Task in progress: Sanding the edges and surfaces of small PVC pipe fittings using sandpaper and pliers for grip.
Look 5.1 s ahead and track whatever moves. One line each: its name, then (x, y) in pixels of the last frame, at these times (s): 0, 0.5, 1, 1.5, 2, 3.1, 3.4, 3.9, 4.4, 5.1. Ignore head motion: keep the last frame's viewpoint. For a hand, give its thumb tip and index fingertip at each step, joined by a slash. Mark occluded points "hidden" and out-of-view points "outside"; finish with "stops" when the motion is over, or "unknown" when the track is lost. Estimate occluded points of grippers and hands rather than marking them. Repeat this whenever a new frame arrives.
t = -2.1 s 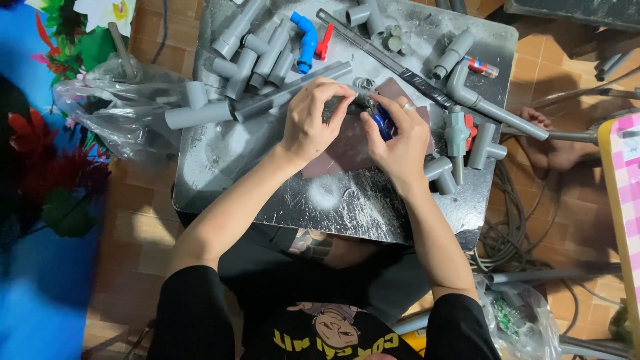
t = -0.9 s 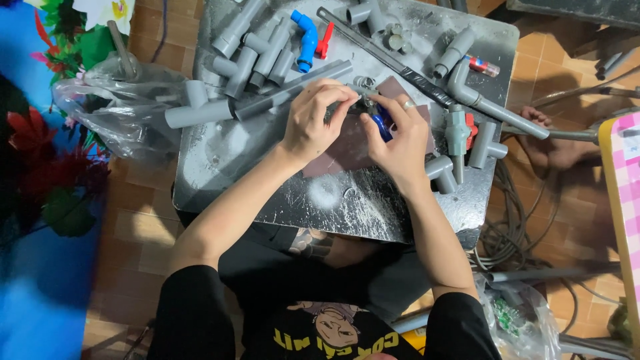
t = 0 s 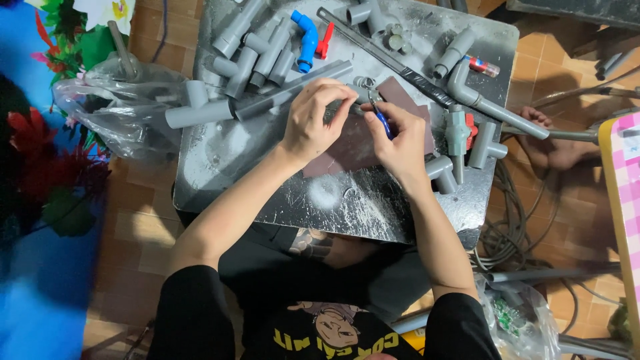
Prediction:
left hand: (355, 91)/(350, 91) (353, 91)/(338, 88) (355, 93)/(342, 87) (356, 94)/(340, 83) (354, 93)/(338, 81) (355, 93)/(339, 80) (353, 94)/(336, 80) (355, 95)/(337, 79) (348, 96)/(332, 77) (354, 99)/(340, 81)
right hand: (373, 116)/(364, 110) (365, 115)/(359, 106) (368, 117)/(361, 109) (366, 115)/(359, 108) (370, 113)/(365, 104) (367, 115)/(361, 107) (364, 117)/(355, 110) (363, 119)/(354, 113) (382, 112)/(374, 102) (367, 119)/(358, 129)

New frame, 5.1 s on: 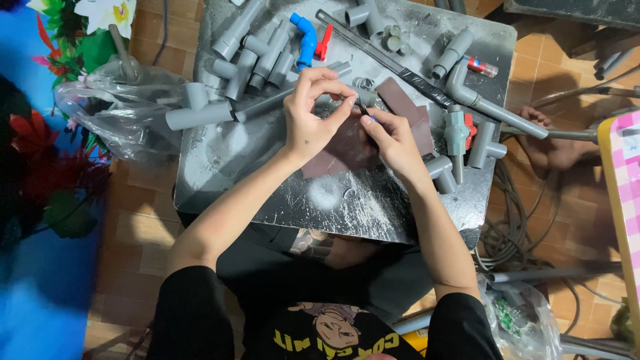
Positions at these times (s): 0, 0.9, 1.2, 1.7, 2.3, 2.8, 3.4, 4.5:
small blue-handled pliers: (367, 114) (374, 116) (393, 109) (377, 120) stops
right hand: (366, 119)/(357, 129) (367, 116)/(359, 115) (385, 107)/(374, 99) (366, 114)/(376, 87) (361, 118)/(365, 96) (361, 119)/(366, 104) (359, 122)/(363, 101) (362, 120)/(369, 105)

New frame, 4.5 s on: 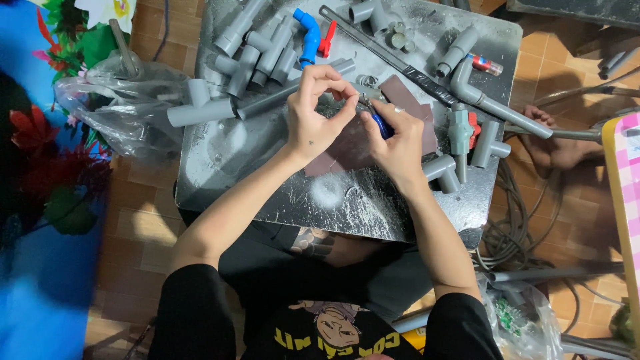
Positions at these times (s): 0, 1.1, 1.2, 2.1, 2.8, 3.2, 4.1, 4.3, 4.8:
left hand: (355, 100)/(339, 82) (352, 97)/(336, 79) (353, 97)/(337, 78) (349, 95)/(350, 100) (241, 309)/(233, 293) (225, 291)/(221, 278) (225, 253)/(197, 239) (227, 253)/(208, 267) (225, 251)/(201, 246)
right hand: (366, 118)/(372, 102) (362, 117)/(369, 102) (365, 118)/(371, 100) (363, 117)/(375, 90) (364, 121)/(370, 91) (369, 123)/(374, 94) stops

